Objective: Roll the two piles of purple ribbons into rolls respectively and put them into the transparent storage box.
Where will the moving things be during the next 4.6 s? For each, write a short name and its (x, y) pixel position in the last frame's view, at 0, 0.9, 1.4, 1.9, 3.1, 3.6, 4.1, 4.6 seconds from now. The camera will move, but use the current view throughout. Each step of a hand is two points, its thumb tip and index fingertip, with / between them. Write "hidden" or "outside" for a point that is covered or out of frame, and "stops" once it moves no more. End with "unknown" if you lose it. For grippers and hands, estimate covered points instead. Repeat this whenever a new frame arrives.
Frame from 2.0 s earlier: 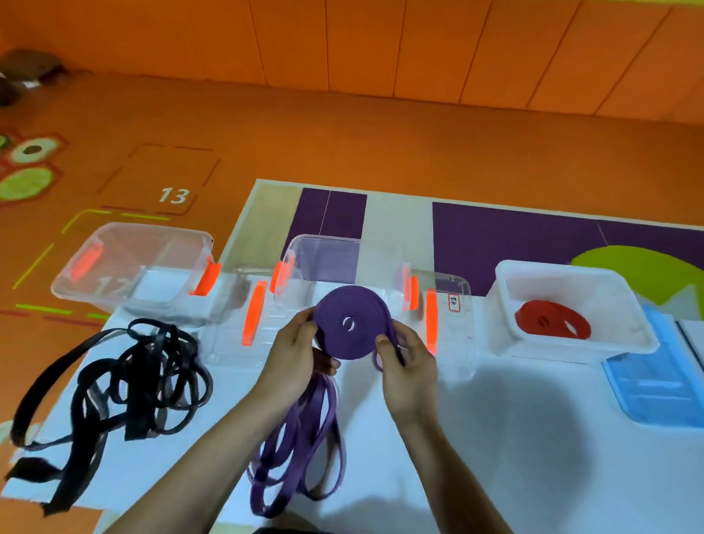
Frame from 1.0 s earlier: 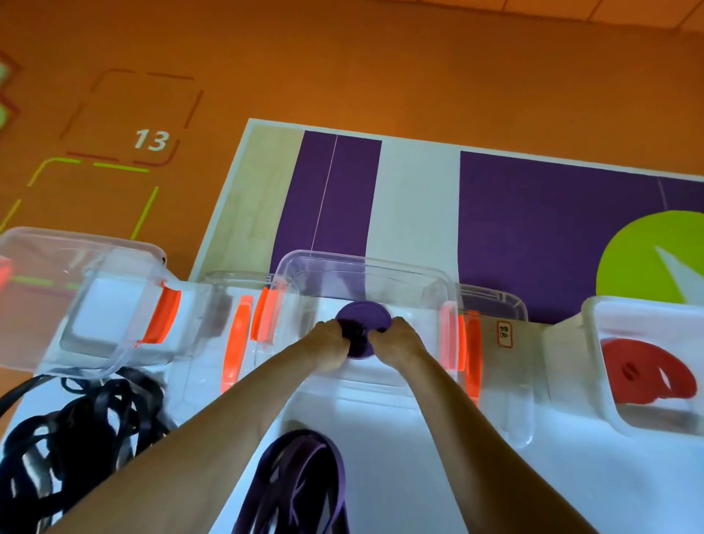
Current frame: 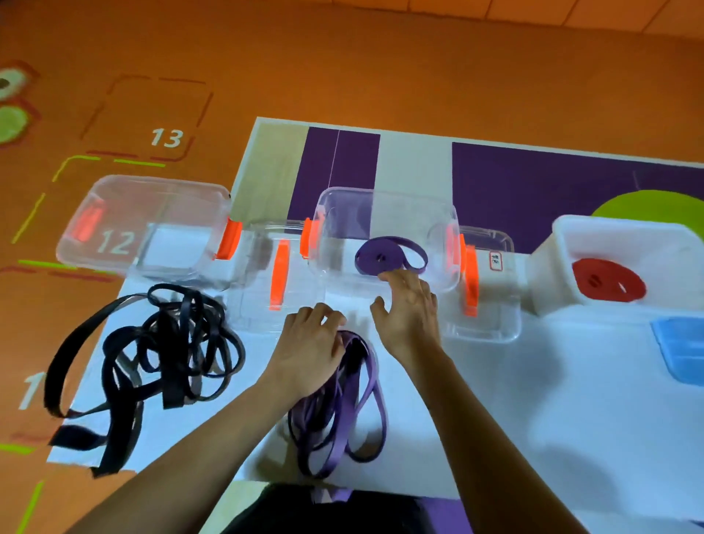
purple ribbon: (336, 405) (356, 376) (341, 387) (342, 373) (369, 319) (391, 350) (370, 268) (371, 290)
left hand: (334, 339)/(339, 325) (299, 426)/(304, 384) (311, 374)/(311, 334) (317, 288)/(338, 299) (331, 285)/(355, 275) (305, 321)/(326, 294) (313, 316)/(318, 303) (359, 347)/(354, 341)
right hand: (379, 303)/(382, 278) (403, 383)/(397, 369) (404, 349)/(382, 344) (433, 211)/(437, 192) (325, 352)/(314, 300) (352, 353)/(326, 366) (358, 366)/(339, 330) (310, 377)/(311, 326)

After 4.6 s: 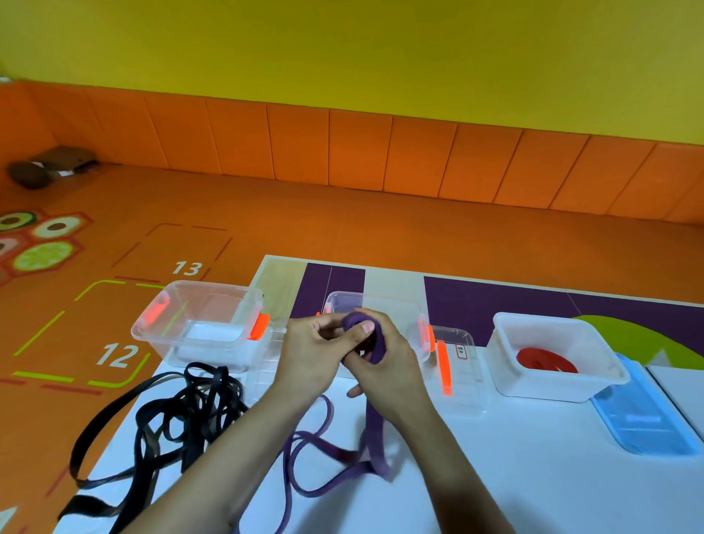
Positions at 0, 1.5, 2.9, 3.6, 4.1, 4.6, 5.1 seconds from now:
purple ribbon: (367, 347) (369, 362) (383, 370) (384, 349) (379, 364) (376, 355) (388, 359)
left hand: (368, 328)/(366, 323) (359, 357)/(361, 341) (373, 365)/(375, 347) (362, 341)/(367, 333) (369, 362)/(370, 346) (361, 354)/(360, 342) (371, 352)/(375, 337)
right hand: (344, 346)/(347, 315) (356, 371)/(360, 345) (377, 380)/(370, 369) (391, 358)/(383, 359) (375, 375)/(377, 360) (389, 366)/(380, 347) (403, 360)/(393, 340)

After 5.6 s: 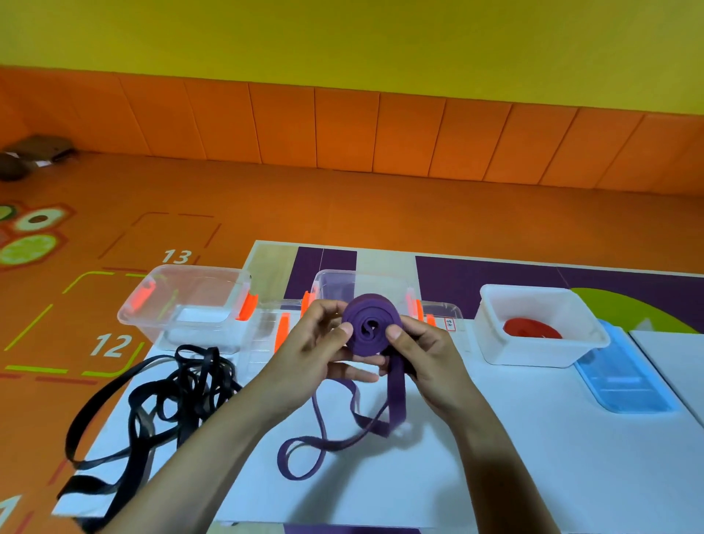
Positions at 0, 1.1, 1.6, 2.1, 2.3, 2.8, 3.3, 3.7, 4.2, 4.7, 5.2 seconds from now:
purple ribbon: (371, 325) (347, 330) (365, 300) (360, 301) (346, 320) (366, 296) (365, 318) (369, 295) (355, 330) (367, 299) (356, 328)
left hand: (347, 326)/(354, 319) (350, 328)/(347, 310) (355, 295)/(354, 279) (348, 293)/(340, 290) (350, 305)/(352, 294) (342, 291)/(347, 285) (355, 309)/(349, 297) (342, 295)/(345, 292) (358, 315)/(356, 310) (343, 292)/(354, 289) (351, 311)/(346, 304)
right hand: (383, 324)/(369, 319) (363, 329)/(353, 320) (377, 310)/(385, 304) (380, 314)/(376, 299) (369, 328)/(366, 313) (388, 313)/(387, 294) (384, 325)/(378, 307) (387, 315)/(381, 313) (380, 342)/(375, 325) (388, 317)/(380, 319) (384, 336)/(380, 326)

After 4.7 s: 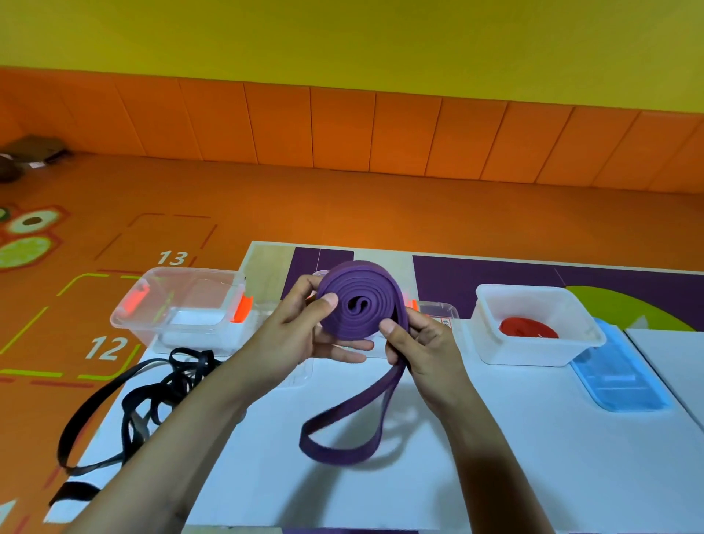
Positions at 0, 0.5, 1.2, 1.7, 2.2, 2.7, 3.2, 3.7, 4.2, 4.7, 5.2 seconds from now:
purple ribbon: (360, 302) (348, 331) (343, 342) (360, 314) (350, 358) (376, 339) (389, 373) (370, 334) (355, 299) (360, 316) (355, 317)
left hand: (335, 295)/(346, 292) (342, 315)/(338, 307) (341, 320)/(338, 307) (328, 305)/(329, 308) (347, 333)/(343, 335) (354, 327)/(350, 336) (374, 375)/(374, 380) (362, 330)/(356, 325) (350, 302)/(338, 298) (351, 313)/(346, 319) (350, 320)/(350, 311)
right hand: (380, 320)/(373, 321) (377, 339)/(372, 329) (367, 352)/(363, 340) (382, 326)/(380, 325) (373, 356)/(372, 350) (408, 336)/(398, 331) (413, 361)/(414, 354) (383, 324)/(392, 319) (368, 292)/(367, 291) (373, 317)/(372, 310) (374, 318)/(372, 310)

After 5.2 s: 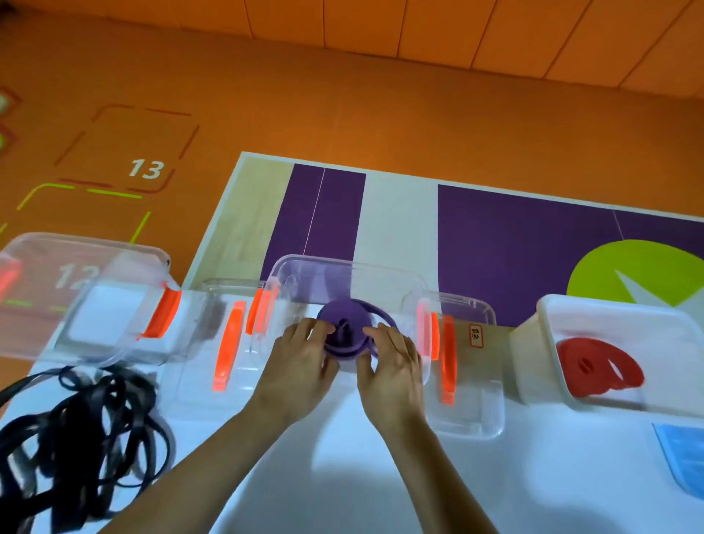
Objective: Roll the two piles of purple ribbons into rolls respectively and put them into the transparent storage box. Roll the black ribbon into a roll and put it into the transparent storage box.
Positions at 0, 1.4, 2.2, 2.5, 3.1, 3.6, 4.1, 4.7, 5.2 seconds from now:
black ribbon: (77, 440) (77, 440) (31, 460) (32, 481) (38, 493) (34, 470) (93, 439) (127, 339) (99, 405)
left hand: (325, 360)/(330, 336) outside outside outside outside outside outside outside outside
right hand: (367, 357)/(366, 337) outside outside outside outside outside outside outside outside

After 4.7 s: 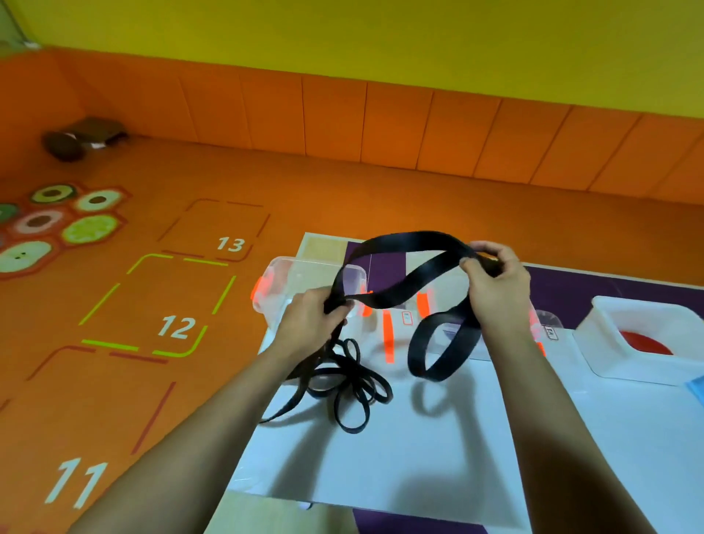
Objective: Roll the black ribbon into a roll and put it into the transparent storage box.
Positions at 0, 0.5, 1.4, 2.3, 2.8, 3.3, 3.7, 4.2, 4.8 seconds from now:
black ribbon: (407, 286) (407, 313) (437, 381) (414, 377) (404, 406) (395, 399) stops
left hand: (349, 304)/(345, 310) (379, 274)/(397, 269) (433, 333)/(442, 359) (388, 374)/(363, 379) (393, 337)/(377, 362) (401, 375)/(397, 356) (372, 356)/(369, 362) (370, 346)/(369, 350) (384, 348)/(383, 345)
right hand: (466, 259)/(469, 244) (484, 275)/(486, 261) (461, 306)/(462, 300) (454, 325)/(452, 313) (443, 357)/(448, 357) (409, 327)/(398, 352) (385, 378)/(373, 345) (393, 352)/(370, 317) (380, 355)/(370, 320)

